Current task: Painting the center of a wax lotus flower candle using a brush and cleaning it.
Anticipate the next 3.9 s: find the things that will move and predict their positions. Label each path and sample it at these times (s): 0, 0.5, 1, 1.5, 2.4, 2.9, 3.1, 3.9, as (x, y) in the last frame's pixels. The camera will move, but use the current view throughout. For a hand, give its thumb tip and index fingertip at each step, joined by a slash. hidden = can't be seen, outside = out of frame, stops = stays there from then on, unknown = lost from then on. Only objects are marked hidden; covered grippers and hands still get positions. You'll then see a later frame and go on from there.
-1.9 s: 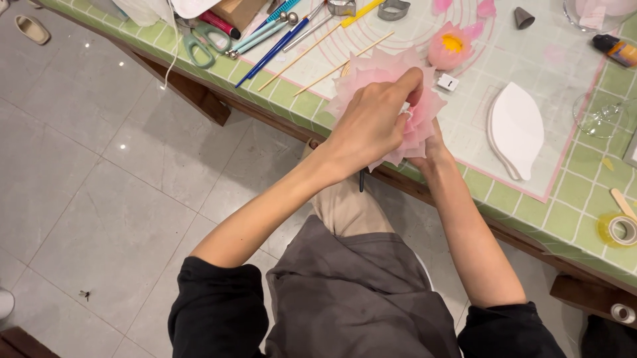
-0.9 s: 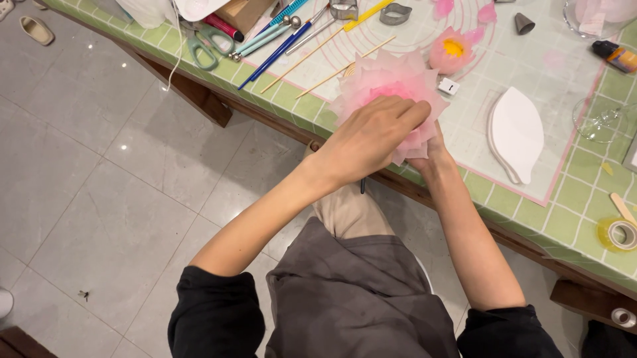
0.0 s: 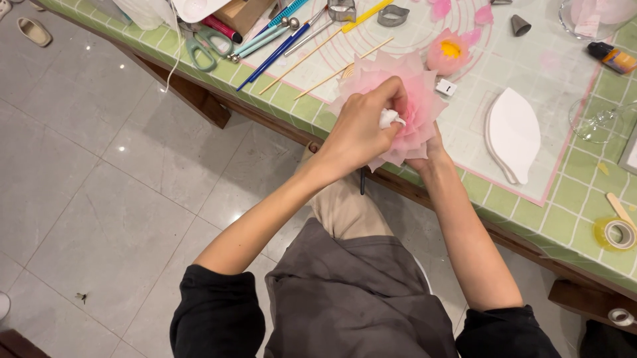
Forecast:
crumpled white tissue: (389, 118) (383, 113) (281, 28) (313, 64) (394, 106) hidden hidden hidden
left hand: (397, 125)/(397, 109) (391, 118)/(389, 103) (280, 38)/(281, 6) (305, 73)/(316, 55) (377, 109)/(382, 101) (380, 109)/(380, 109) (383, 109)/(388, 105) (375, 115)/(378, 111)

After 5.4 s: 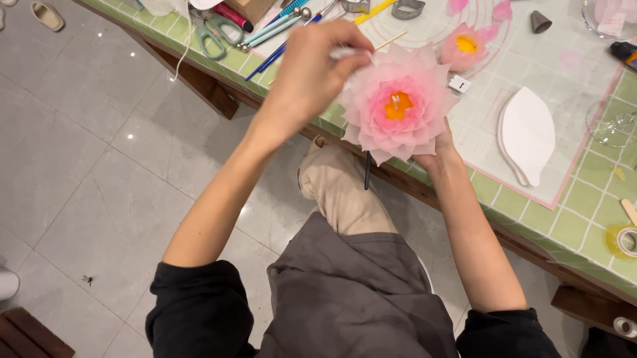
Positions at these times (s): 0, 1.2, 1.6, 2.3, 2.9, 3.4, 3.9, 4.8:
crumpled white tissue: (345, 53) hidden hidden hidden (397, 112) (364, 71) (387, 87) (395, 94)
left hand: (365, 53)/(363, 48) (375, 92)/(377, 86) (373, 93)/(382, 88) (400, 93)/(424, 64) (382, 103)/(408, 83) (361, 74)/(375, 48) (376, 89)/(393, 65) (394, 83)/(411, 66)

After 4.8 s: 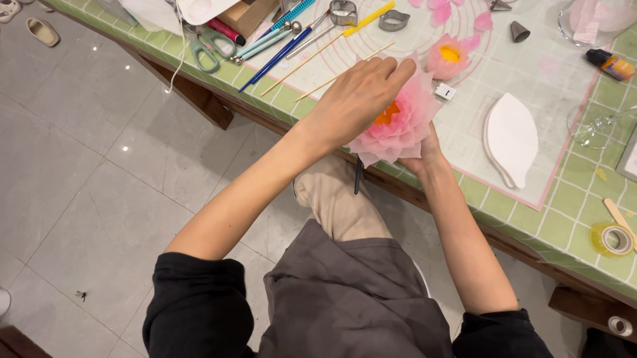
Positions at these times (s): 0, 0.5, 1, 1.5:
large pink wax lotus candle: (386, 110) (388, 115) (399, 120) (406, 119)
crumpled white tissue: (383, 101) (387, 105) (383, 111) (379, 118)
left hand: (383, 92)/(398, 75) (369, 97)/(398, 77) (417, 97)/(455, 72) (383, 112)/(385, 97)
right hand: (416, 102)/(392, 95) (417, 104)/(396, 96) (419, 102)/(400, 88) (425, 103)/(407, 93)

